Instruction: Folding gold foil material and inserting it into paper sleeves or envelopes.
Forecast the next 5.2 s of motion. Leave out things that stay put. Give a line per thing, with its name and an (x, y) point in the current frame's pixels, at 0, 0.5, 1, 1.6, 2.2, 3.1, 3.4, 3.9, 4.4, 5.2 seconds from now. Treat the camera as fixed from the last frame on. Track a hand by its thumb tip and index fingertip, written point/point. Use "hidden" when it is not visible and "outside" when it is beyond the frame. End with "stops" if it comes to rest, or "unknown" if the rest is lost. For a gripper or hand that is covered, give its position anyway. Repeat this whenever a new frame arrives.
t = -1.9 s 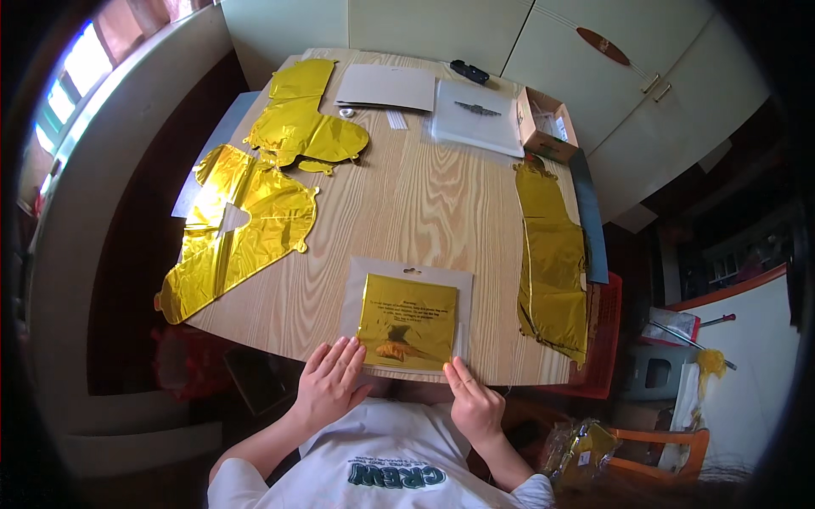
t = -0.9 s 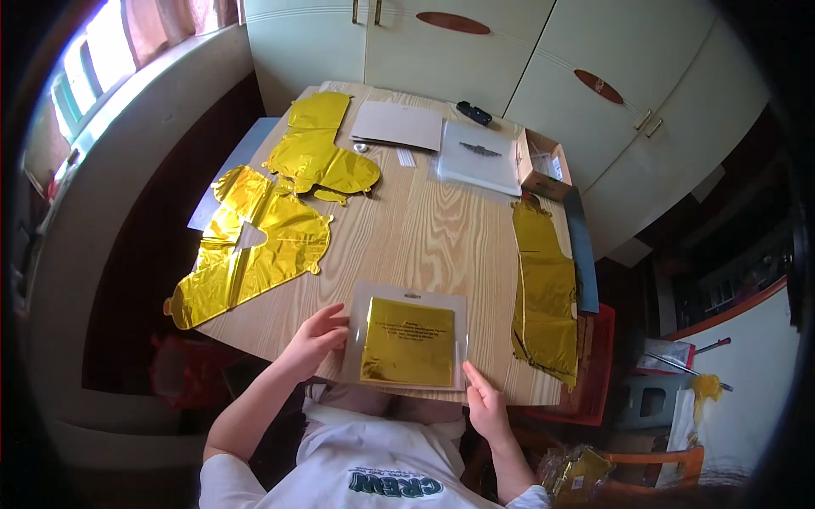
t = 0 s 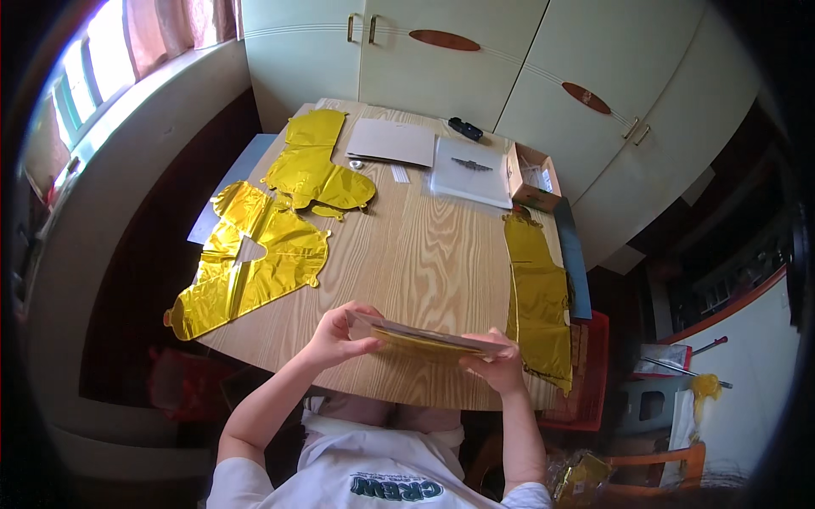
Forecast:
clear packet with folded gold foil: (423, 341) (421, 341) (422, 338) (420, 340) (431, 341) (581, 382) hidden hidden hidden hidden
left hand: (378, 342)/(379, 319) (378, 323)/(384, 321) (390, 325)/(384, 298) (370, 316)/(376, 316) (386, 341)/(397, 330) (402, 379)/(421, 375) (362, 373)/(376, 367) (385, 376)/(399, 365) (379, 406)/(384, 406) (257, 400)/(259, 400)
right hand: (456, 355)/(461, 340) (462, 337)/(456, 337) (460, 332)/(456, 328) (470, 330)/(460, 327) (529, 357)/(543, 316) (591, 396)/(591, 396) (546, 399)/(546, 400) (608, 382)/(598, 385) (416, 382)/(400, 391) (376, 370)/(369, 358)

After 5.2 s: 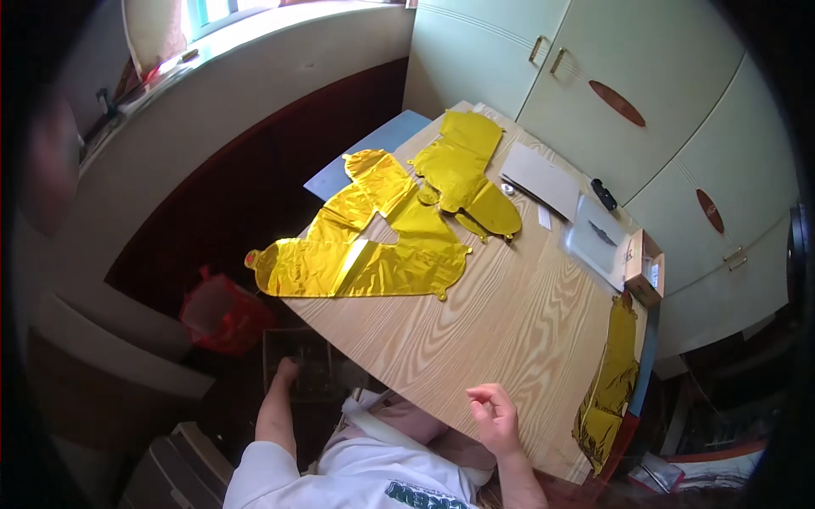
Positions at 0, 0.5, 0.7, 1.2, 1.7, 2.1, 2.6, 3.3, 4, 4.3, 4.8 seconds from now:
gold foil letter A balloon: (382, 255) (382, 255) (382, 255) (376, 236) (343, 181) (312, 161) (280, 141) (198, 102) (363, 306) (442, 333) (504, 369)
left hand: (296, 361)/(297, 360) (289, 340)/(291, 339) (261, 330)/(258, 323) (409, 289)/(413, 253) (311, 146)/(303, 149) (263, 104)/(253, 113) (237, 76)/(229, 84) (143, 68)/(137, 78) (446, 288)/(439, 270) (524, 302)/(509, 294) (503, 306)/(502, 279)
right hand: (471, 403)/(469, 389) (431, 282)/(453, 259) (423, 280)/(437, 262) (428, 258)/(429, 258) (417, 278)/(431, 251) (418, 277)/(429, 251) (419, 276)/(430, 251) (416, 277)/(427, 252) (393, 372)/(397, 331) (463, 374)/(461, 351) (543, 403)/(543, 386)

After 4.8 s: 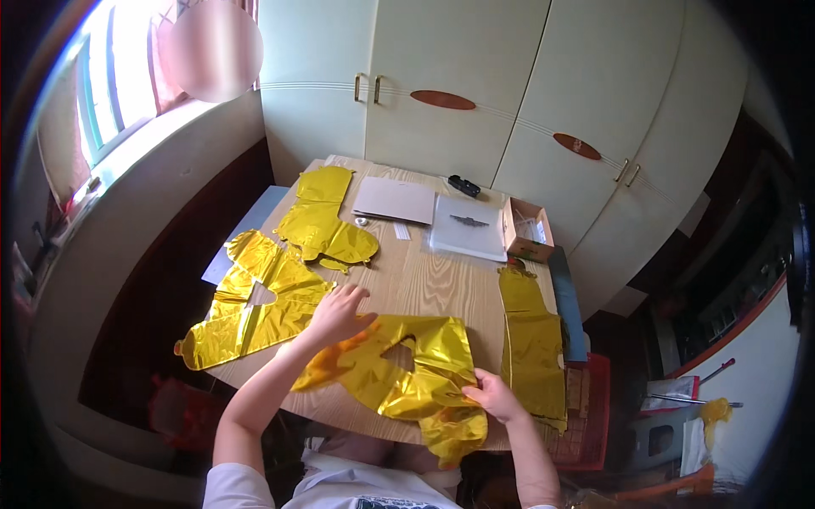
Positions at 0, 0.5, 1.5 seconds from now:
gold foil letter A balloon: (401, 372) (425, 364) (402, 356)
left hand: (377, 319)/(368, 297) (364, 380)/(365, 344) (369, 377)/(381, 342)
right hand: (459, 388)/(454, 374) (480, 368)/(475, 349) (457, 382)/(461, 357)

